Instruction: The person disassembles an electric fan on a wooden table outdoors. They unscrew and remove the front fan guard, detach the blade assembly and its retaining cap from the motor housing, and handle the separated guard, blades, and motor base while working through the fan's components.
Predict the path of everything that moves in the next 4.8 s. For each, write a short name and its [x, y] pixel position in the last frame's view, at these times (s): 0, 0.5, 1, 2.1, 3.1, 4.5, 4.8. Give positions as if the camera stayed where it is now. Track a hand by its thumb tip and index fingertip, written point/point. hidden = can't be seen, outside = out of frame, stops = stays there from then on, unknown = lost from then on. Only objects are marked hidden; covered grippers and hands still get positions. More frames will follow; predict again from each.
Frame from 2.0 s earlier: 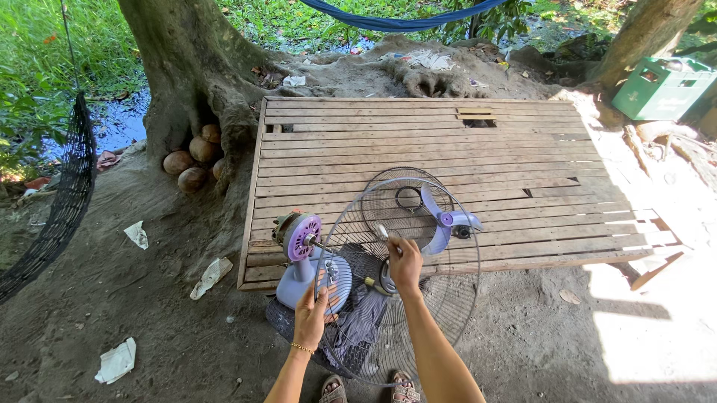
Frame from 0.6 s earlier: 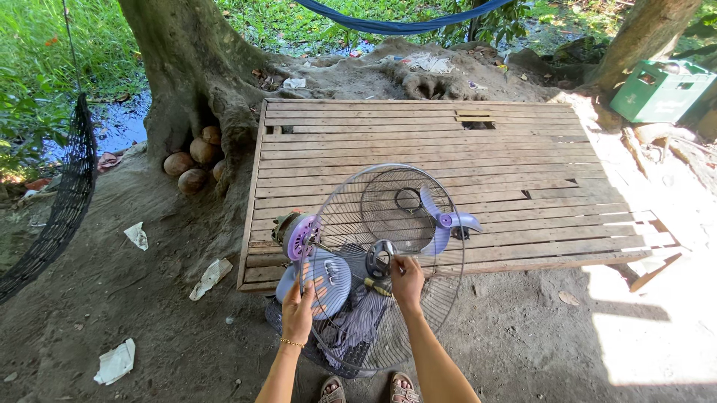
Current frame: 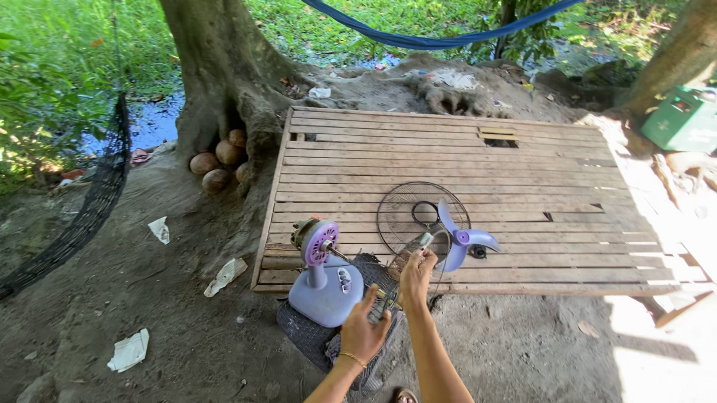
wire fan guard with metal center plate: [394, 280] [408, 302] [400, 316] [365, 296] [358, 284] [356, 264] [349, 260]
small white toothbrush: [425, 244] [407, 257] [400, 279] [389, 294] [369, 294] [358, 271] [381, 283]
left hand: [390, 312]/[372, 287] [404, 316]/[387, 286] [405, 296]/[377, 298] [321, 279]/[327, 298] [286, 283]/[298, 308] [286, 277]/[300, 301] [276, 278]/[293, 300]
right hand: [421, 246]/[420, 246] [414, 263]/[417, 263] [407, 277]/[406, 273] [388, 298]/[387, 293] [370, 299]/[371, 294] [359, 280]/[362, 281] [381, 288]/[380, 286]

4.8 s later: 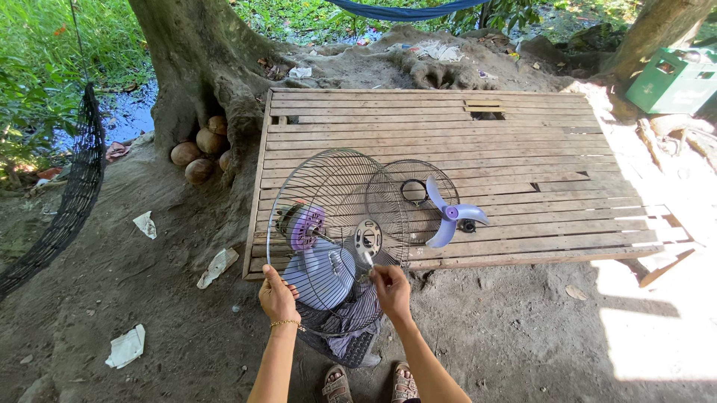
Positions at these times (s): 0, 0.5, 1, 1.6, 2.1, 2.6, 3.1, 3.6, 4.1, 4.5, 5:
wire fan guard with metal center plate: [338, 242] [342, 246] [346, 244] [345, 247] [347, 244] [343, 249] [344, 243] [341, 249] [351, 251] [353, 256] [356, 260]
small white toothbrush: [371, 263] [355, 267] [370, 256] [359, 255] [368, 244] [368, 258] [367, 254] [396, 262] [387, 265] [374, 258] [391, 245]
left hand: [265, 265]/[284, 286] [271, 267]/[290, 289] [269, 268]/[287, 289] [271, 268]/[289, 289] [270, 266]/[288, 288] [267, 271]/[285, 292] [265, 268]/[284, 290] [263, 272]/[282, 293] [274, 268]/[292, 290] [278, 270]/[294, 292] [280, 273]/[295, 296]
right hand: [371, 268]/[371, 266] [358, 272]/[359, 269] [369, 264]/[370, 263] [359, 260]/[362, 261] [369, 252]/[370, 252] [371, 264]/[373, 260] [369, 263]/[371, 258] [396, 264]/[399, 261] [384, 270]/[385, 270] [373, 263]/[376, 262] [390, 249]/[392, 247]

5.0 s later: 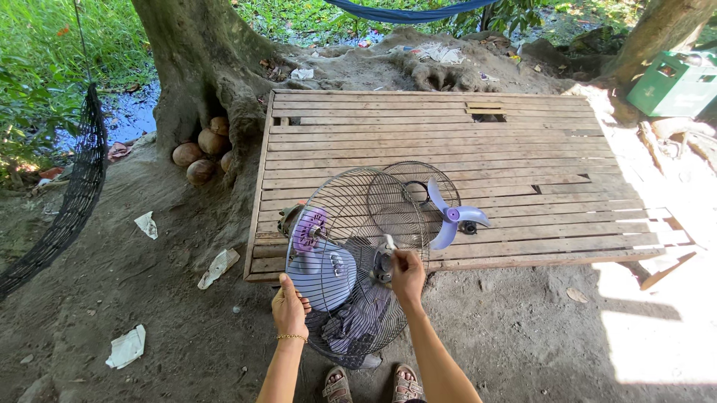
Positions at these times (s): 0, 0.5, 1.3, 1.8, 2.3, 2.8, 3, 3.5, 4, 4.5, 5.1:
wire fan guard with metal center plate: [357, 261] [357, 261] [346, 252] [344, 243] [343, 249] [346, 282] [349, 282] [355, 275] [354, 271] [351, 273] [354, 291]
small white toothbrush: [392, 246] [397, 251] [399, 264] [397, 261] [408, 266] [372, 250] [372, 270] [372, 255] [375, 264] [373, 274] [392, 267]
left hand: [282, 274]/[296, 297] [279, 275]/[295, 298] [270, 272]/[286, 294] [269, 266]/[285, 288] [273, 269]/[289, 291] [298, 291]/[311, 307] [291, 291]/[306, 308] [291, 283]/[304, 305] [288, 280]/[301, 302] [291, 281]/[306, 300] [319, 304]/[314, 324]
right hand: [391, 251]/[394, 249] [396, 254]/[398, 252] [396, 267]/[399, 265] [396, 262]/[397, 261] [407, 265]/[408, 265] [371, 254]/[370, 249] [370, 273]/[372, 269] [372, 260]/[374, 259] [375, 269]/[377, 265] [372, 276]/[374, 275] [387, 266]/[386, 269]

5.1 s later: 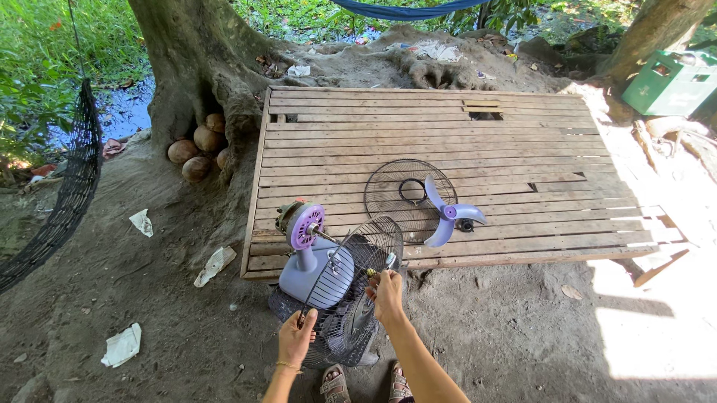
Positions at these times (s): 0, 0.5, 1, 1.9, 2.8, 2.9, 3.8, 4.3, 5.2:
wire fan guard with metal center plate: [352, 289] [348, 303] [348, 302] [341, 306] stops
small white toothbrush: [389, 264] [382, 279] [373, 273] [365, 284] [365, 295] [361, 291] [373, 299] [369, 302] [361, 307]
left hand: [316, 302]/[312, 322] [346, 250]/[343, 277] [344, 271]/[325, 283] [329, 278]/[316, 294] [334, 276]/[322, 293] [332, 274]/[321, 291] [333, 275]/[322, 293] [332, 273]/[322, 291] [328, 271]/[318, 288]
right hand: [385, 264]/[383, 267] [381, 276]/[377, 279] [366, 276]/[369, 277] [360, 280]/[360, 283] [357, 287]/[356, 294] [357, 285]/[356, 290] [367, 299]/[365, 305] [363, 301]/[365, 302] [353, 311]/[357, 317]

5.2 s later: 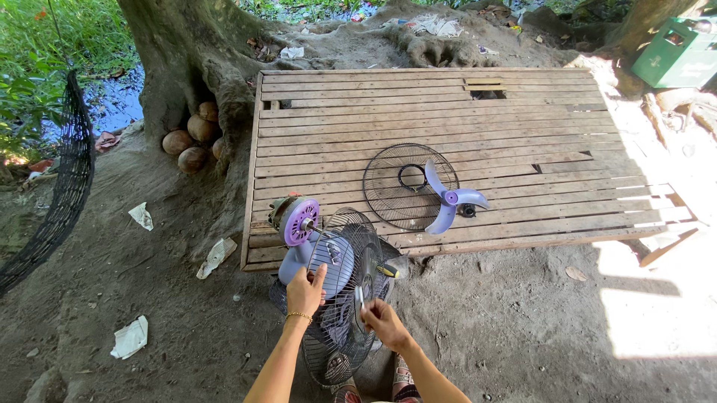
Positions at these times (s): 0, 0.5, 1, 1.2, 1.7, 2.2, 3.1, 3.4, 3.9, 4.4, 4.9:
small white toothbrush: [361, 299] [363, 285] [366, 304] [368, 309] [358, 315] [376, 305] [355, 289] [375, 291] [353, 300] [356, 287] [355, 271]
left hand: [327, 263]/[318, 280] [330, 274]/[320, 286] [335, 250]/[337, 266] [332, 262]/[335, 280] [319, 273]/[312, 290] [325, 259]/[334, 273] [316, 256]/[326, 271] [320, 255]/[329, 270] [315, 253]/[324, 266] [316, 257]/[324, 271] [310, 268]/[320, 280]
right hand: [353, 303]/[358, 308] [357, 285]/[358, 293] [354, 307]/[362, 310] [357, 313]/[364, 316] [349, 320]/[356, 321] [370, 310]/[373, 313] [346, 289]/[349, 296] [368, 290]/[370, 293] [346, 304]/[347, 310] [346, 287]/[351, 293] [348, 272]/[349, 281]

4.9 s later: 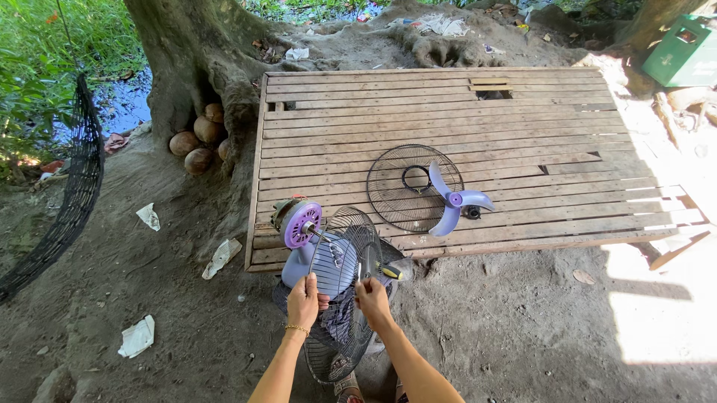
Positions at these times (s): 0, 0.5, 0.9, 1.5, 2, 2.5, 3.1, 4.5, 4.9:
small white toothbrush: [358, 273] [355, 278] [361, 274] [363, 264] [355, 286] [364, 293] [356, 285] [346, 294] [366, 293]
left hand: [313, 270]/[324, 281] [312, 267]/[320, 280] [315, 268]/[323, 279] [319, 268]/[326, 283] [328, 265]/[333, 279] [325, 263]/[332, 274] [323, 259]/[332, 272] stops
right hand: [351, 275]/[352, 283] [347, 276]/[347, 284] [354, 273]/[354, 282] [360, 268]/[360, 271] [359, 290]/[359, 288] [367, 292]/[366, 288] [361, 288]/[362, 283] [352, 296]/[351, 292] [370, 294]/[370, 289]

